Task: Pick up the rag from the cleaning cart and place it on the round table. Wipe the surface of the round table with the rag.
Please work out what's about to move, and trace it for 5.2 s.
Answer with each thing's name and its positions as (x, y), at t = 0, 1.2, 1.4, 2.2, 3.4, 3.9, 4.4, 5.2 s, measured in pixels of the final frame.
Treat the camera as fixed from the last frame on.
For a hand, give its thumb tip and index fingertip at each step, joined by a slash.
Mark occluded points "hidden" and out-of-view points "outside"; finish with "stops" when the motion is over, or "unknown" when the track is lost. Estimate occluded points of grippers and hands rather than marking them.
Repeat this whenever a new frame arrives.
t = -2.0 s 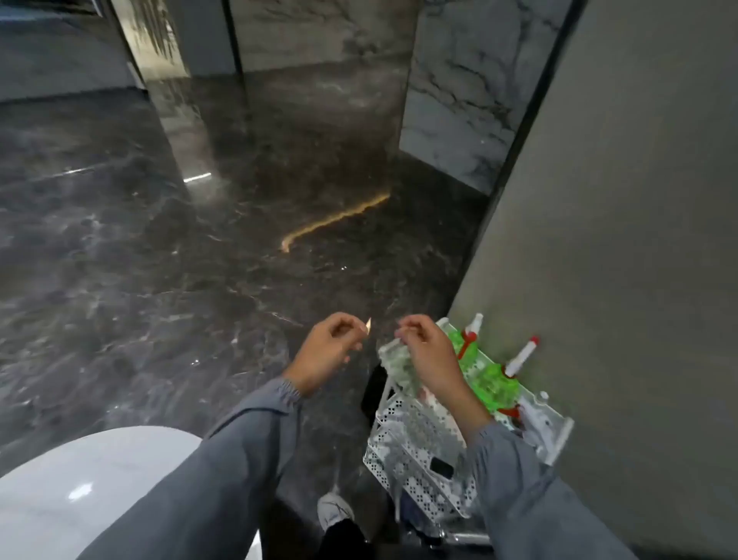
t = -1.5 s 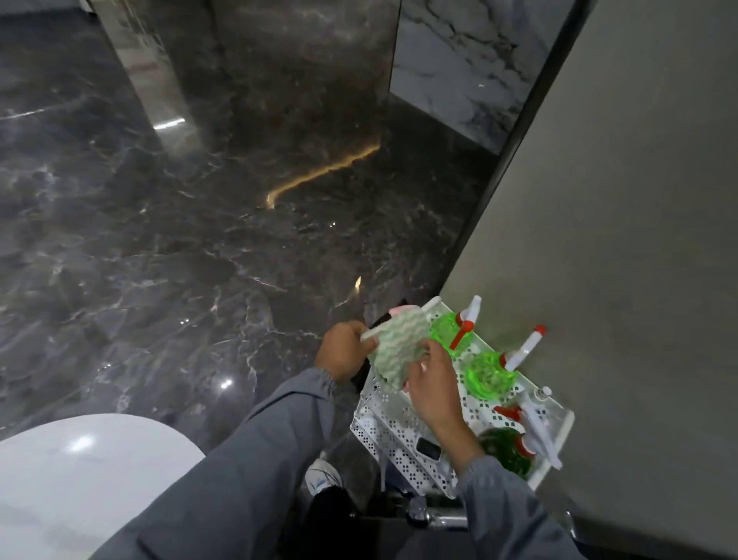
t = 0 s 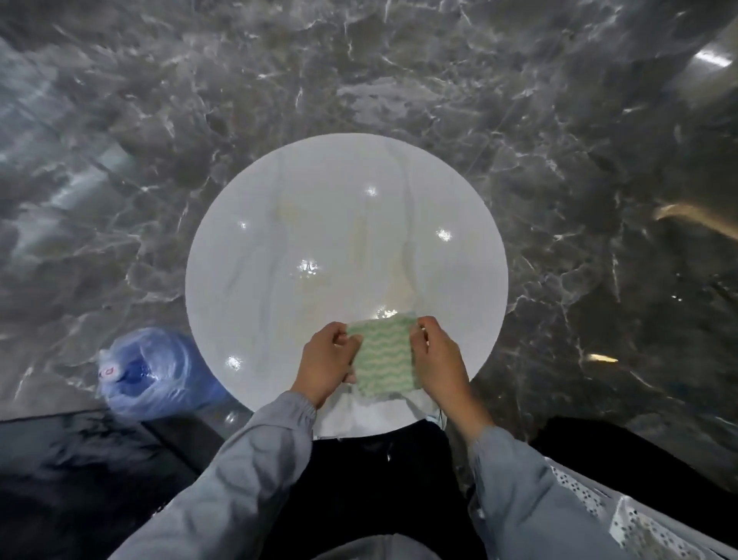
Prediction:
green and white striped rag: (384, 357) (362, 408) (398, 370) (352, 411) (375, 404) (415, 384) (449, 347) (408, 374)
left hand: (357, 339)/(352, 342) (304, 397)/(304, 397) (283, 371)/(286, 377) (292, 373)/(291, 373) (294, 369)/(293, 374) (298, 371)/(296, 376) (315, 392)/(312, 392) (370, 400)/(364, 403)
right hand: (417, 328)/(413, 335) (351, 420)/(344, 382) (381, 374)/(385, 340) (328, 430)/(323, 391) (353, 419)/(347, 383) (393, 387)/(393, 352) (431, 350)/(434, 319) (391, 383)/(383, 352)

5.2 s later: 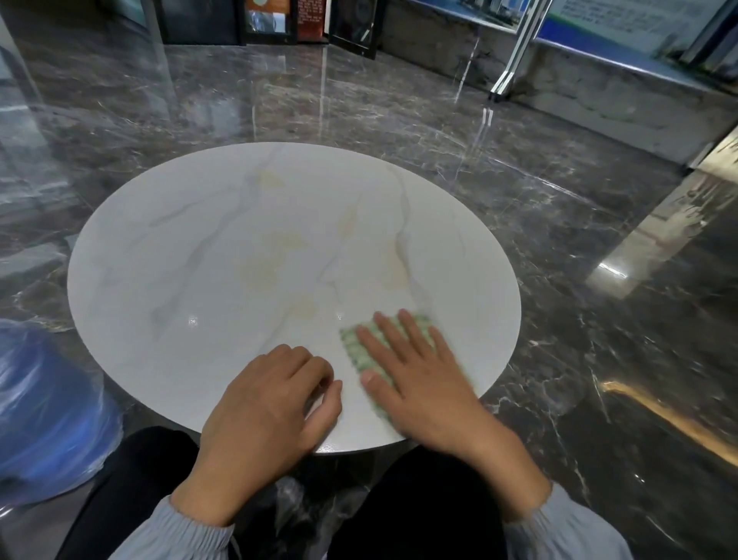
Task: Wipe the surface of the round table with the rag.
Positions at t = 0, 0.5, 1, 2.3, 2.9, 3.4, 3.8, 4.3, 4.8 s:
green and white striped rag: (398, 358) (471, 306) (492, 308) (457, 340) (394, 379) (396, 365) (463, 312) (380, 376) (267, 405)
left hand: (333, 384)/(321, 391) (334, 383)/(320, 393) (332, 383)/(319, 395) (334, 384)/(321, 396) (324, 380)/(313, 394) (318, 376)/(310, 391) (311, 374)/(305, 393) (217, 343)/(228, 361) (126, 289)/(141, 294)
right hand: (371, 370)/(364, 323) (447, 305)/(450, 277) (472, 308)/(474, 283) (437, 343)/(435, 306) (372, 397)/(361, 347) (367, 375)/(362, 325) (441, 316)/(444, 284) (358, 385)/(350, 335) (229, 434)/(223, 370)

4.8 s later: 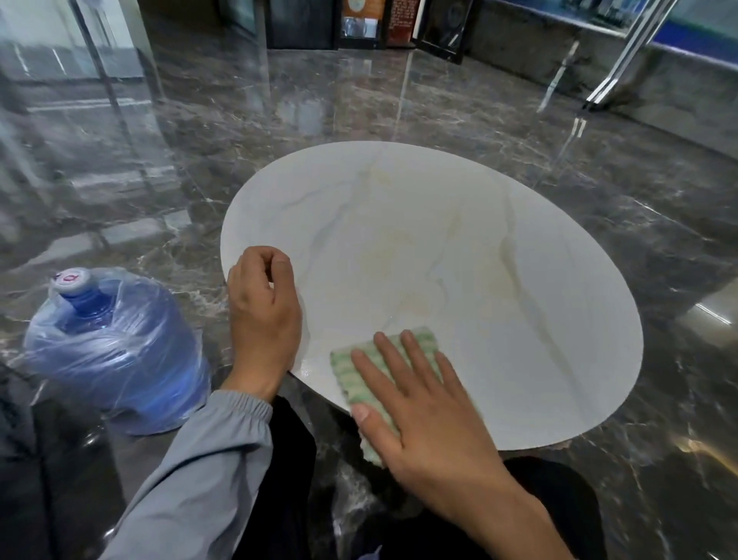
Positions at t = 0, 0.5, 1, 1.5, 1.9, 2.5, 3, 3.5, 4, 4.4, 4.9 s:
green and white striped rag: (394, 387) (377, 377) (428, 341) (441, 318) (392, 335) (428, 316) (401, 333) (383, 333) (376, 333) (411, 317) (450, 309)
left hand: (279, 261)/(288, 268) (279, 262)/(288, 273) (290, 260)/(297, 279) (284, 264)/(298, 278) (270, 267)/(297, 276) (278, 265)/(300, 279) (282, 270)/(298, 284) stops
right hand: (360, 406)/(355, 347) (334, 390)/(333, 331) (390, 339)/(393, 294) (408, 315)/(411, 278) (369, 338)/(362, 295) (405, 315)/(401, 278) (375, 338)/(364, 297) (352, 338)/(344, 295) (333, 348)/(326, 302) (372, 316)/(371, 277) (418, 306)/(414, 274)

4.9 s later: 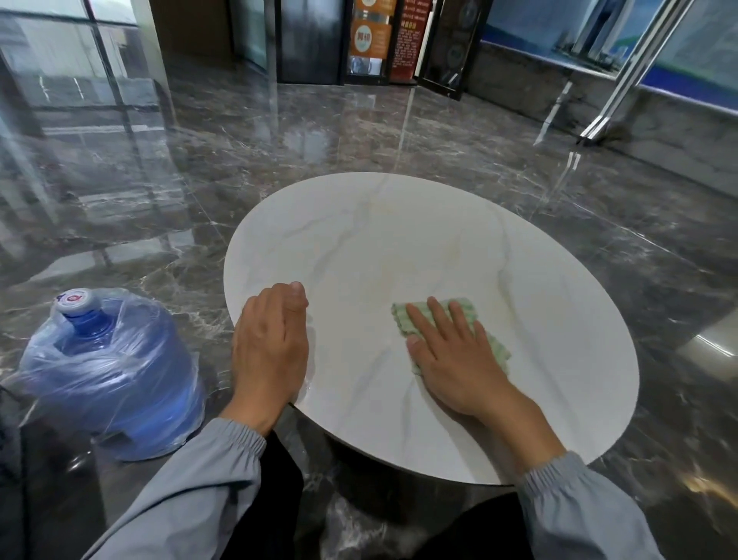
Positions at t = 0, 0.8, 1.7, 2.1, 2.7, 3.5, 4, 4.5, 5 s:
green and white striped rag: (446, 338) (519, 329) (465, 332) (597, 312) (579, 297) (592, 295) (458, 320) (440, 338) (437, 332)
left hand: (288, 295)/(303, 312) (420, 387)/(408, 380) (421, 382)/(412, 377) (436, 382)/(423, 374) (425, 384)/(420, 375) (423, 381)/(419, 375) (410, 368)/(403, 384) (394, 357)/(378, 384) (371, 342)/(367, 370)
right hand: (415, 335)/(412, 302) (485, 322)/(488, 297) (438, 331)/(431, 303) (570, 302)/(571, 287) (559, 290)/(556, 273) (576, 290)/(574, 278) (439, 322)/(426, 294) (413, 348)/(403, 313) (406, 336)/(402, 303)

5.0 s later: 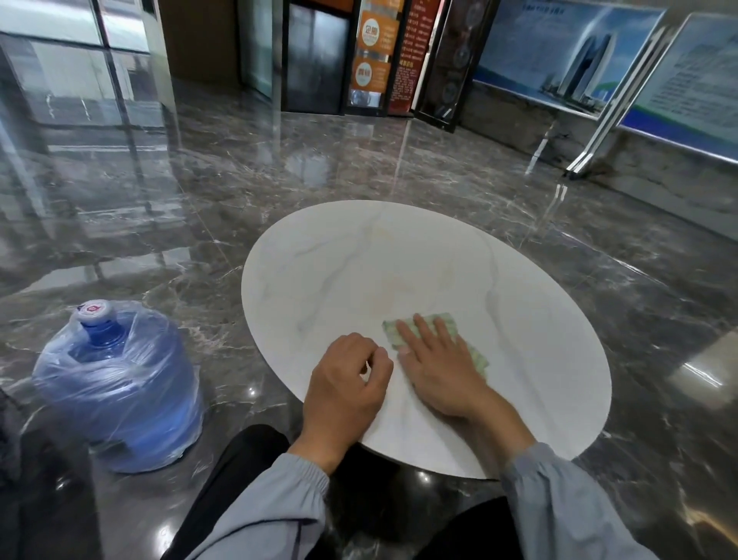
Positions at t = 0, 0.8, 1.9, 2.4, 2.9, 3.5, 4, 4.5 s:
green and white striped rag: (431, 345) (372, 369) (300, 330) (299, 328) (366, 394) (364, 358) (362, 318) (340, 284)
left hand: (375, 349)/(371, 374) (415, 384)/(413, 341) (324, 345)/(333, 310) (320, 339)/(330, 305) (390, 419)/(407, 372) (393, 380)/(397, 335) (388, 336)/(388, 302) (367, 294)/(362, 269)
right hand: (403, 348)/(400, 318) (436, 399)/(435, 385) (432, 403)/(434, 390) (433, 403)/(434, 392) (433, 403)/(435, 387) stops

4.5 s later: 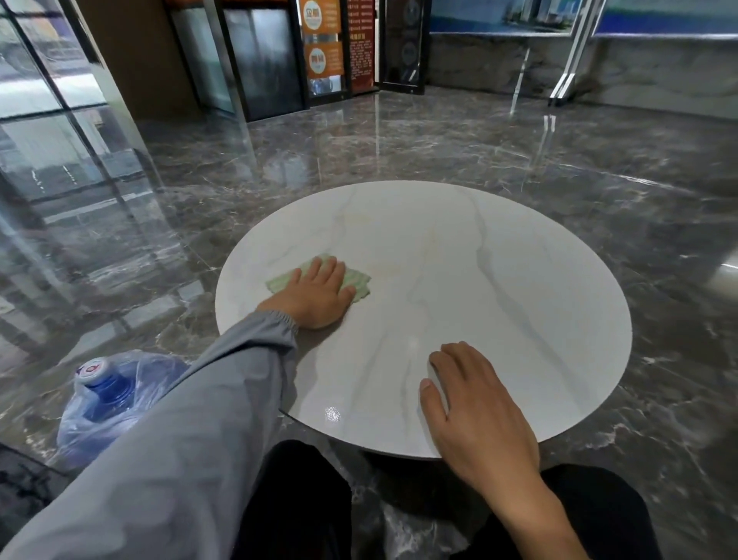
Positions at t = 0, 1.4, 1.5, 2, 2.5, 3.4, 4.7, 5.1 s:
green and white striped rag: (319, 283) (372, 293) (361, 305) (311, 361) (253, 293) (262, 304) (330, 402) (345, 365)
left hand: (349, 286)/(340, 261) (396, 305)/(394, 275) (386, 320)/(384, 286) (345, 373)/(337, 325) (275, 298)/(261, 274) (294, 307)/(287, 279) (361, 415)/(362, 361) (379, 375)/(380, 331)
right hand: (432, 384)/(434, 361) (432, 386)/(436, 359) (430, 387)/(434, 359) (432, 386)/(436, 363) (431, 386)/(434, 363) (430, 387)/(437, 374) stops

